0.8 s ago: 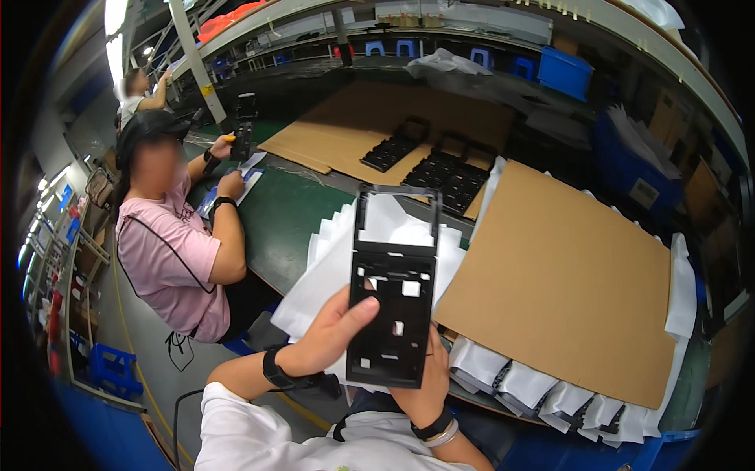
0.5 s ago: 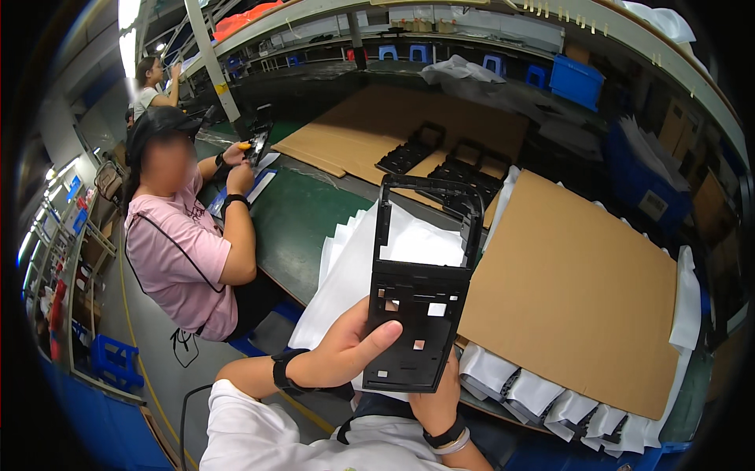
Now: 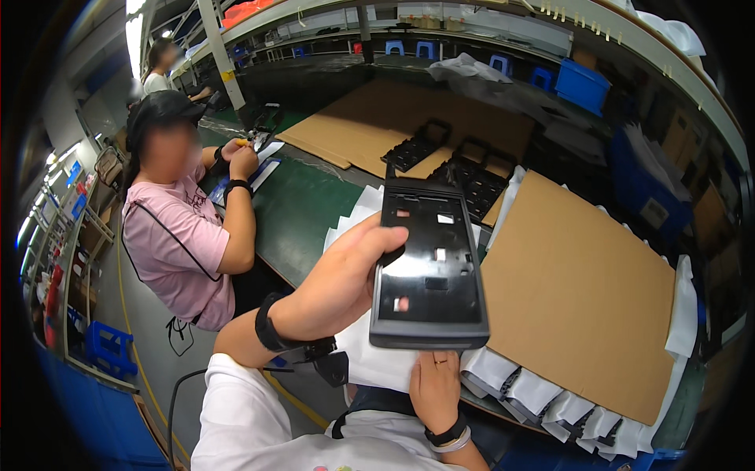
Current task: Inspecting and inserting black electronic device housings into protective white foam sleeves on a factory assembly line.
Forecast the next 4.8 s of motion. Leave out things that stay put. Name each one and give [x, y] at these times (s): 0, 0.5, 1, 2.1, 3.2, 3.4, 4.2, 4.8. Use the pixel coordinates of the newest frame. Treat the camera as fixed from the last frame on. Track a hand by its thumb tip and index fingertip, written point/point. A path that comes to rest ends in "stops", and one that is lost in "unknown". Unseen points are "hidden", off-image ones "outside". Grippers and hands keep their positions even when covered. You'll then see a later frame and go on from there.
black plastic device housing: [427, 259] [403, 246] [367, 144] [362, 152] [362, 152] [362, 152] hidden hidden
black plastic device housing: hidden hidden hidden [675, 304] [415, 280] [415, 280] [375, 296] [389, 276]
white foam sleeve: [683, 309] [683, 309] [683, 309] [659, 314] [382, 293] [382, 293] hidden hidden
left hand: [396, 231]/[424, 223] [396, 237]/[404, 217] [363, 159]/[349, 144] [647, 345]/[644, 325] [393, 408]/[409, 384] [410, 413]/[418, 381] [280, 357]/[370, 335] [306, 305]/[406, 273]
right hand: [418, 369]/[419, 347] [403, 366]/[409, 349] [394, 366]/[403, 345] [400, 404]/[403, 372] [399, 367]/[411, 340] [405, 371]/[413, 343] [409, 369]/[408, 349] [409, 368]/[411, 349]

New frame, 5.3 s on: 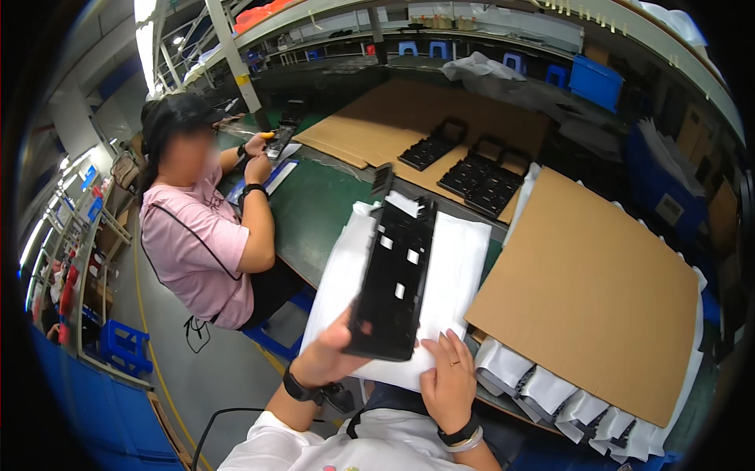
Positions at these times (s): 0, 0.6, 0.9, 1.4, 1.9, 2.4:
black plastic device housing: [393, 271] [424, 269] [431, 271] [375, 164] [398, 129] [398, 129]
left hand: [346, 325]/[400, 288] [344, 291]/[442, 269] [350, 292]/[453, 269] [373, 212]/[368, 180] [352, 197]/[354, 198] [342, 262]/[352, 244]
right hand: [435, 369]/[432, 342] [441, 373]/[447, 341] [437, 373]/[448, 342] [428, 367]/[434, 349] [428, 363]/[432, 346] [412, 360]/[425, 337]

